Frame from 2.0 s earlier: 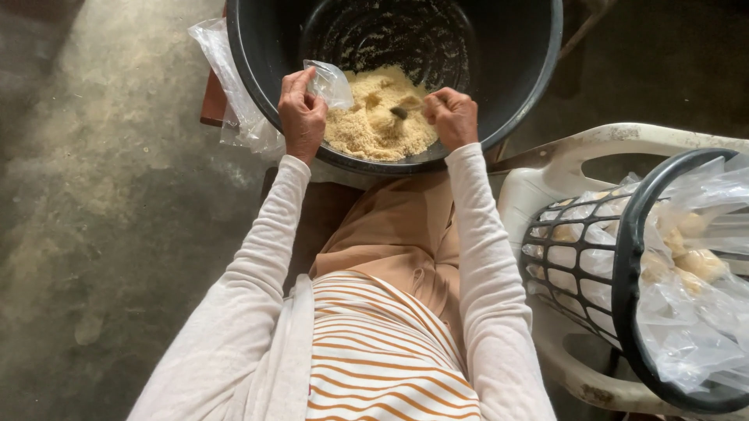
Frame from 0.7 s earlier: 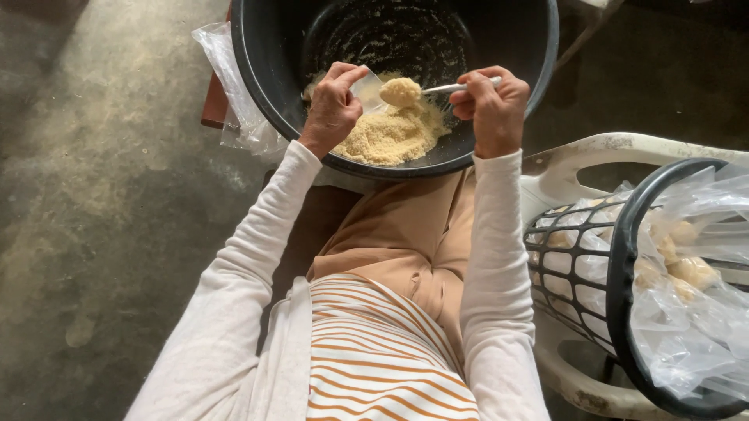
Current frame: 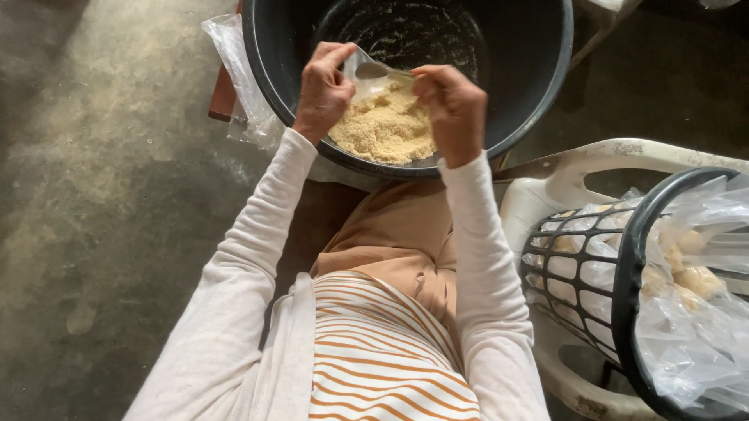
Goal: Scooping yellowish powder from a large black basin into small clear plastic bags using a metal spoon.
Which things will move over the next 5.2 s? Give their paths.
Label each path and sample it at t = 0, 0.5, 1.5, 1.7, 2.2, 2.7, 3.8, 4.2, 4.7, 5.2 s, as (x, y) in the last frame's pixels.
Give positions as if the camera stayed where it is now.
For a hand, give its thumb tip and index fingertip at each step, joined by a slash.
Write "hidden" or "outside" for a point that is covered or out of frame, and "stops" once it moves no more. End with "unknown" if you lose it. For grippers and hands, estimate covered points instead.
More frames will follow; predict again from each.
metal spoon: (398, 72) (391, 130) (434, 97) (420, 106) (416, 125) (429, 96) (449, 113) (449, 102) (437, 105) (439, 125)
small clear plastic bag: (365, 77) (335, 89) (339, 91) (338, 88) (343, 92) (357, 90) (333, 87) (335, 89) stops
left hand: (342, 77)/(353, 43) (321, 102)/(320, 69) (322, 103)/(323, 70) (322, 102)/(323, 70) (327, 103)/(332, 69) (342, 102)/(355, 67) (316, 101)/(318, 67) (316, 102)/(321, 72) stops
right hand: (419, 80)/(413, 73) (403, 124)/(400, 123) (443, 92)/(440, 91) (436, 104)/(429, 103) (432, 116)/(425, 118) (467, 86)/(459, 87) (459, 106)/(459, 109) (462, 95)/(454, 96) (454, 100)/(449, 100) (451, 112)/(443, 116)

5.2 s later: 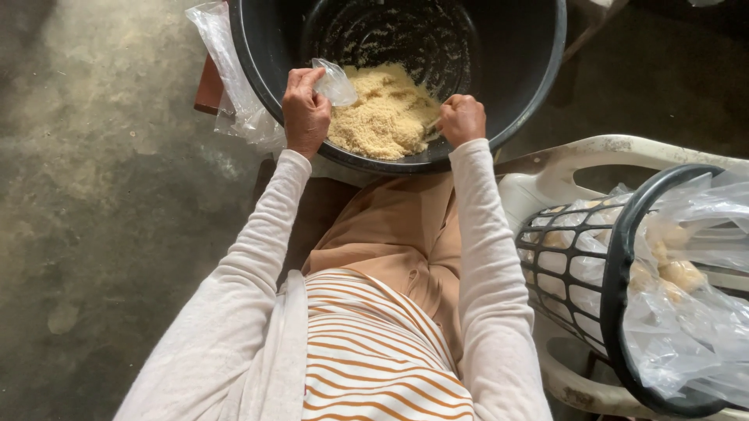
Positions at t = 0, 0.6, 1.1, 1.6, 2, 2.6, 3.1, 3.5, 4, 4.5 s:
metal spoon: (437, 119) (431, 96) (446, 96) (435, 101) (433, 99) (418, 112) (424, 77) (389, 65) (447, 93) (418, 123)
small clear plastic bag: (335, 84) (336, 81) (335, 85) (336, 83) (340, 83) (370, 86) (369, 83) (361, 71) (320, 43) (327, 73)
left hand: (316, 94)/(322, 66) (316, 93)/(323, 66) (316, 95)/(324, 69) (317, 95)/(325, 70) (324, 93)/(329, 65) (351, 93)/(367, 67) (360, 93)/(373, 62) (339, 71)/(348, 39) (304, 42)/(306, 1) (312, 89)/(308, 55)
right hand: (448, 107)/(441, 110) (440, 86)/(433, 89) (458, 93)/(454, 91) (456, 96)/(449, 97) (448, 98)/(442, 96) (451, 102)/(442, 102) (455, 71)/(443, 69) (410, 76)/(403, 65) (467, 89)/(461, 89) (442, 109)/(431, 116)

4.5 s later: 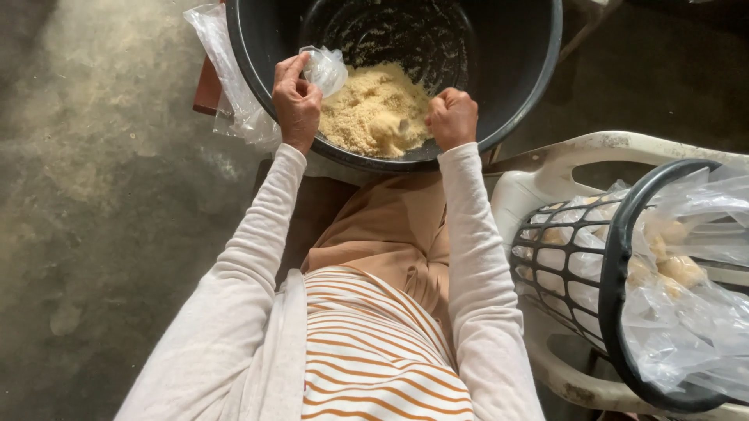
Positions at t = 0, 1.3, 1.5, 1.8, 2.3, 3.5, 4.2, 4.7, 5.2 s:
metal spoon: (417, 120) (432, 120) (418, 128) (437, 97) (429, 119) (392, 114) (390, 96) (392, 106) (413, 112)
small clear plastic bag: (325, 71) (326, 69) (326, 71) (325, 73) (326, 72) (324, 71) (325, 67) (345, 74) (357, 82)
left hand: (311, 88)/(307, 54) (310, 87)/(308, 53) (309, 87)/(307, 54) (309, 87)/(306, 55) (310, 86)/(308, 54) (310, 86)/(308, 56) (309, 85)/(308, 56) (326, 83)/(334, 50) (341, 91)/(356, 60)
right hand: (440, 107)/(430, 114) (442, 111)/(443, 114) (434, 116)/(423, 121) (447, 90)/(445, 93) (442, 106)/(437, 111) (402, 107)/(403, 110) (403, 95)/(400, 95) (407, 97)/(400, 100) (442, 99)/(434, 103)

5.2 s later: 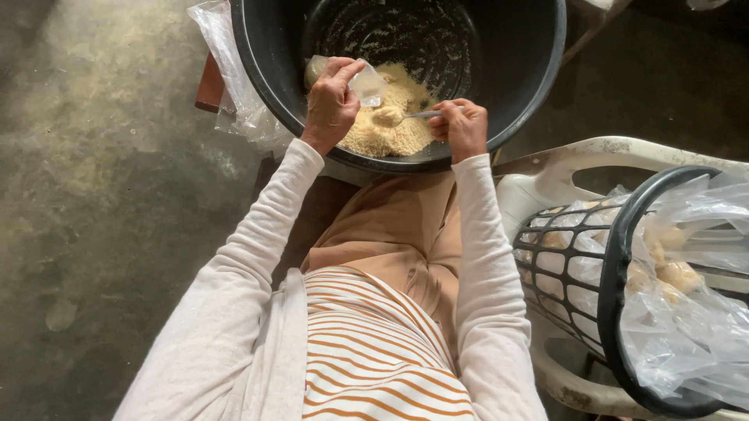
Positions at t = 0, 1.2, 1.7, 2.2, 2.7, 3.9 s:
metal spoon: (417, 115) (419, 88) (418, 98) (417, 105) (417, 112) (425, 73)
small clear plastic bag: (363, 83) (321, 24) (332, 21) (324, 43) (324, 45) (354, 56)
left hand: (347, 91)/(362, 61) outside outside (305, 50)/(308, 7) (307, 44)/(305, 17) (336, 65)/(350, 33)
right hand: (446, 103)/(437, 106) (440, 94)/(437, 90) (440, 99)/(434, 99) (443, 102)/(437, 102) (451, 105)/(444, 110) (471, 59)/(459, 59)

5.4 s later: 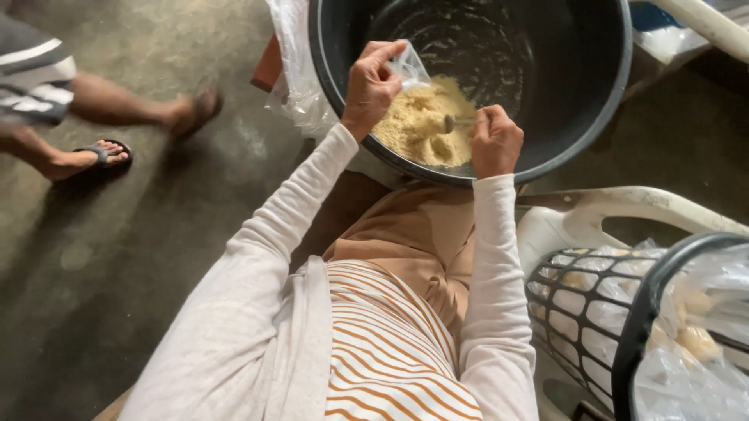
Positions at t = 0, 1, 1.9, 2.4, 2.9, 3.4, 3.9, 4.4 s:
metal spoon: (463, 122) (450, 138) (429, 68) (461, 122) (432, 148) (440, 166) stops
small clear plastic bag: (408, 68) (407, 73) (415, 64) (392, 51) (419, 50) (441, 66) (453, 72) (454, 68)
left hand: (399, 79)/(405, 42) (393, 83)/(408, 47) (400, 74)/(415, 34) (388, 9)/(380, 11) (411, 4)/outside (435, 35)/outside (445, 47)/(464, 5) (448, 37)/outside
right hand: (479, 115)/(474, 119) (479, 132)/(471, 133) (442, 61)/(438, 60) (478, 113)/(473, 112) (431, 157)/(440, 154) (469, 52)/(478, 53) (648, 251)/(691, 200) unknown

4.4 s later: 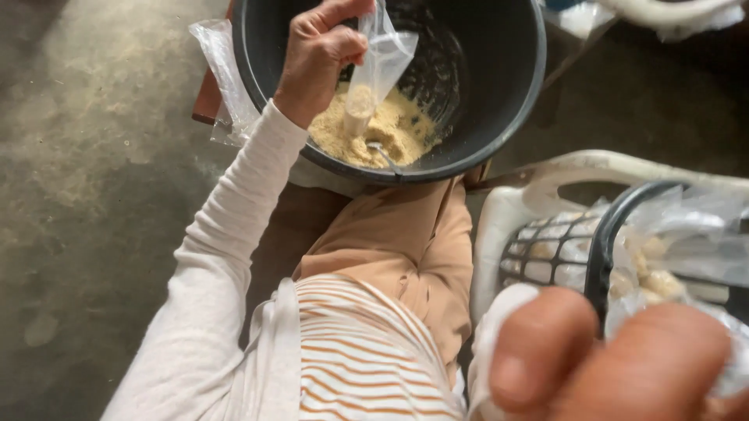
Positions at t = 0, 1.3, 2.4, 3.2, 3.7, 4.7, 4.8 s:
small clear plastic bag: (376, 72) (401, 81) (403, 86) (565, 138) (728, 299) (666, 298) (656, 297)
left hand: (363, 44)/(368, 3) (419, 134)/(378, 72) (388, 123)/(373, 79) (342, 145)/(339, 124) (321, 138)/(316, 119) (315, 130)/(313, 118) (317, 129)/(316, 118)

